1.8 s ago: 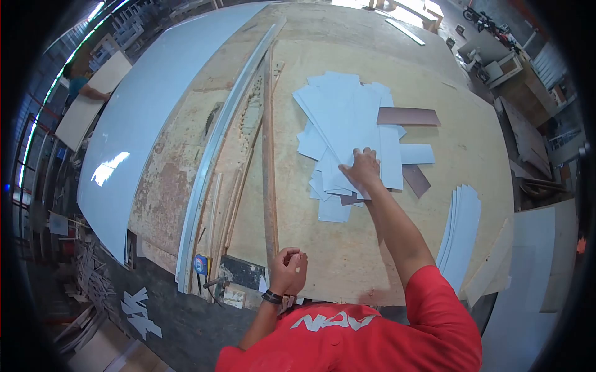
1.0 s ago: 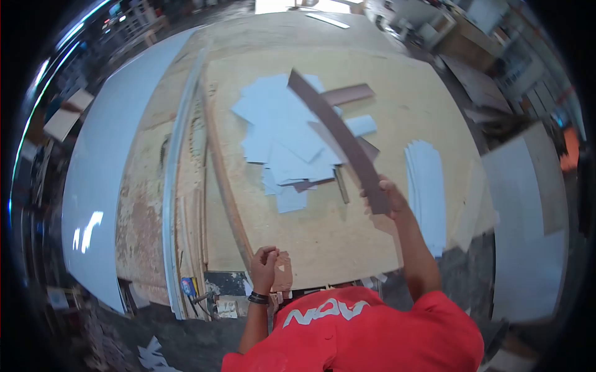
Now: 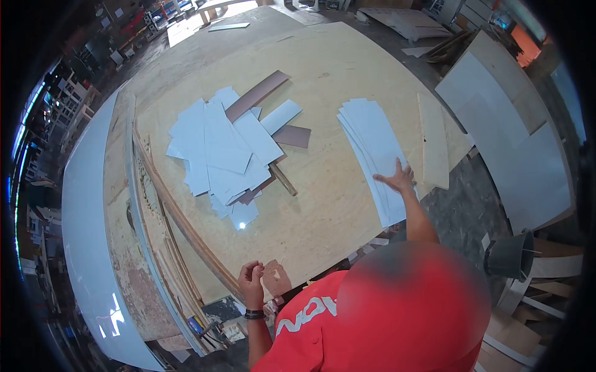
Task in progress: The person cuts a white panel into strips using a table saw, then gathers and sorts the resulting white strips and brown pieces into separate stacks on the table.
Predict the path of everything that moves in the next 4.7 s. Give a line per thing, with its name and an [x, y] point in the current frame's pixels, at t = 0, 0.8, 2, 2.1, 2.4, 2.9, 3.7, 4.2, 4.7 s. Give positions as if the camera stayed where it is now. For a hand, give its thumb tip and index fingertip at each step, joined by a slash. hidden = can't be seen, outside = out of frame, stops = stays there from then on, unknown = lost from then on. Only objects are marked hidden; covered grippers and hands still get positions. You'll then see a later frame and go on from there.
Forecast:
white strip with brown back: [382, 151] [378, 145] [399, 135] stops
stack of narrow white strips: [376, 160] [374, 150] [399, 137] stops
white strip with brown back: hidden hidden hidden [199, 164] [201, 161] [208, 173] [306, 185] [374, 167] [374, 164]
white strip with brown back: hidden hidden [211, 143] [211, 143] [214, 140] [226, 156] [302, 186] [366, 168] hidden
left hand: [257, 266]/[257, 262] [255, 268]/[255, 264] [213, 212]/[206, 210] [204, 189]/[192, 187] [208, 184]/[193, 186] [223, 209]/[218, 210] [311, 202]/[299, 195] [258, 188]/[239, 186] [250, 188]/[226, 187]
right hand: [375, 178]/[400, 158] [380, 182]/[392, 157] [261, 164]/[259, 143] [232, 170]/[229, 148] [233, 174]/[235, 154] [244, 187]/[249, 177] [338, 242]/[334, 220] [379, 188]/[388, 173] [273, 154]/[281, 143]

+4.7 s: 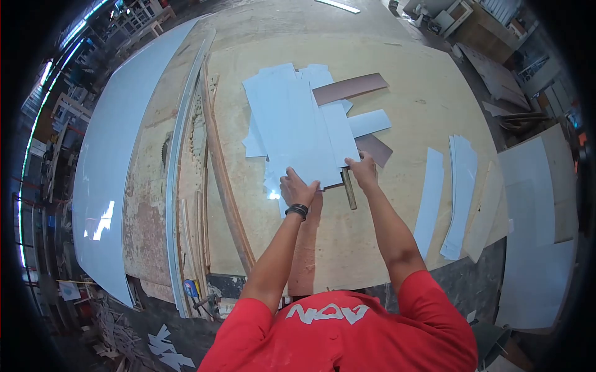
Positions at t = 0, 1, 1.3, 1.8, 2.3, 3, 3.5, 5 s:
white strip with brown back: [300, 135] [310, 199] [316, 202] [422, 201] [430, 211] stops
white strip with brown back: hidden hidden hidden hidden [322, 140] [318, 132] [341, 138] [353, 169]
white strip with brown back: hidden hidden hidden hidden hidden [281, 121] [287, 121] [281, 228]
left hand: [315, 184]/[290, 171] [318, 238]/[319, 236] [331, 252]/[328, 251] [384, 290]/[380, 283] [298, 177]/[282, 173] [310, 162]/[278, 157] [303, 161]/[276, 154] [291, 280]/[294, 258]
right hand: [351, 159]/[362, 151] [345, 244]/[352, 238] [333, 249]/[347, 226] [389, 258]/[414, 238] [384, 214]/[403, 197] [321, 183]/[340, 157] [356, 195]/[365, 179] [317, 236]/[290, 231]

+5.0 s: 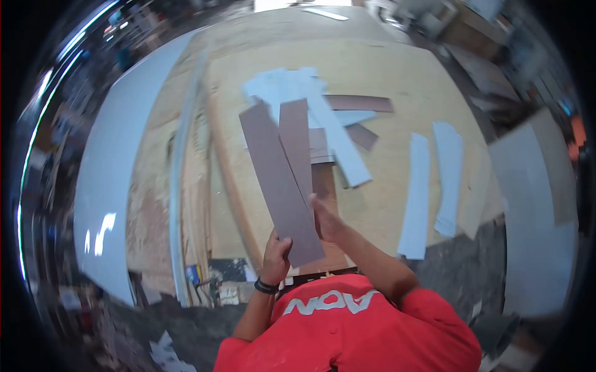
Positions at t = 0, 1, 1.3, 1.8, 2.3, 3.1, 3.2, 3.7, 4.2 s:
white strip with brown back: [339, 138] [339, 138] [327, 128] [284, 160] [318, 168] [415, 188] [415, 188] hidden hidden
white strip with brown back: [277, 184] [289, 157] [283, 153] [284, 163] [315, 170] hidden hidden hidden hidden
white strip with brown back: [297, 156] [417, 193] [417, 193] [417, 193] [417, 193] hidden hidden hidden hidden
white strip with brown back: [357, 103] [357, 103] [357, 103] [357, 103] [357, 103] [357, 103] [357, 103] [337, 98] [335, 91]
white strip with brown back: hidden hidden hidden hidden hidden [291, 108] [291, 108] [285, 108] [287, 153]
left hand: [289, 240]/[291, 221] [313, 207]/[306, 205] [306, 197]/[302, 200] [319, 218]/[310, 208] [328, 201]/[327, 192] [308, 154]/[291, 148] [308, 144]/[284, 136] [300, 153]/[276, 145] [289, 199]/[285, 190]
right hand: [309, 193]/[287, 197] [367, 185]/[385, 171] [355, 168]/[358, 164] [315, 203]/[313, 194] [341, 242]/[352, 212] [392, 172]/[408, 150] [371, 144]/[378, 125] [340, 105]/[335, 98] [343, 79]/[337, 65]

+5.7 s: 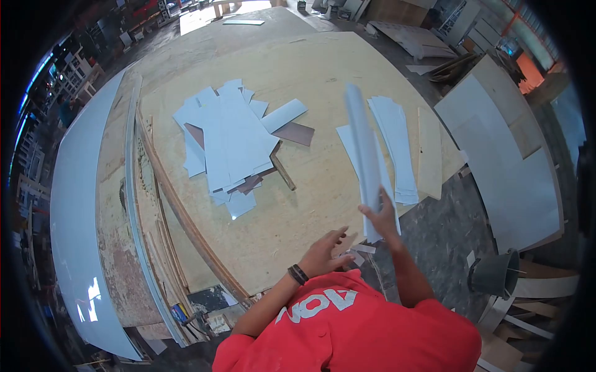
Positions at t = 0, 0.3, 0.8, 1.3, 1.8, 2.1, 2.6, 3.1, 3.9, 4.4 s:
white strip with brown back: [364, 158] [368, 170] [368, 170] [368, 170] [368, 170] hidden hidden hidden hidden hidden
white strip with brown back: [228, 135] [228, 135] [215, 138] [222, 147] [320, 159] [369, 172] [366, 169] [370, 171] [370, 171] hidden
white strip with brown back: hidden hidden hidden hidden [218, 144] [218, 144] [218, 144] [218, 145] [203, 155] [208, 154]
white strip with brown back: hidden hidden hidden hidden [247, 129] [247, 129] [247, 129] [242, 128] [240, 128] [338, 132]
left hand: [354, 259]/[348, 230] [284, 223]/[274, 211] [226, 180]/[210, 180] [234, 185]/[228, 186] [283, 212]/[281, 209] [253, 207]/[252, 206] [231, 182]/[219, 177] [237, 175]/[213, 177] [233, 196]/[213, 192] [229, 191]/[214, 191]
right hand: [359, 209]/[380, 188] [359, 191]/[383, 169] [239, 173]/[249, 156] [255, 173]/[250, 172] [354, 195]/[353, 187] [390, 211]/[392, 206] [362, 171]/[367, 165] [253, 161]/[263, 144] [256, 165]/[267, 151] [372, 171]/[370, 166]

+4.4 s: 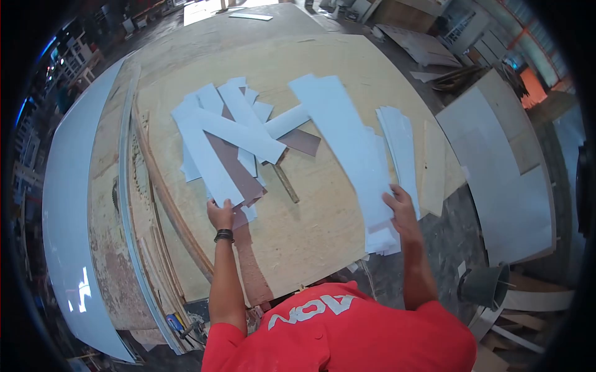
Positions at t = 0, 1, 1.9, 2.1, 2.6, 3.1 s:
white strip with brown back: [208, 160] [207, 192] [330, 172] [372, 179] [360, 174] [360, 174]
white strip with brown back: [352, 151] [365, 171] hidden hidden hidden hidden
white strip with brown back: [237, 134] [235, 134] [345, 162] [378, 176] hidden hidden
white strip with brown back: [234, 167] [234, 167] [234, 167] [234, 167] [219, 155] [213, 175]
left hand: [228, 199]/[212, 198] [232, 236]/[227, 230] [276, 240]/[275, 232] [259, 226]/[261, 223] [253, 196]/[226, 188] [225, 218]/[232, 205]
right hand: [383, 194]/[381, 187] [270, 149]/[274, 140] [372, 224]/[369, 214] [391, 226]/[392, 219] [280, 159]/[290, 141] [254, 155]/[266, 131]

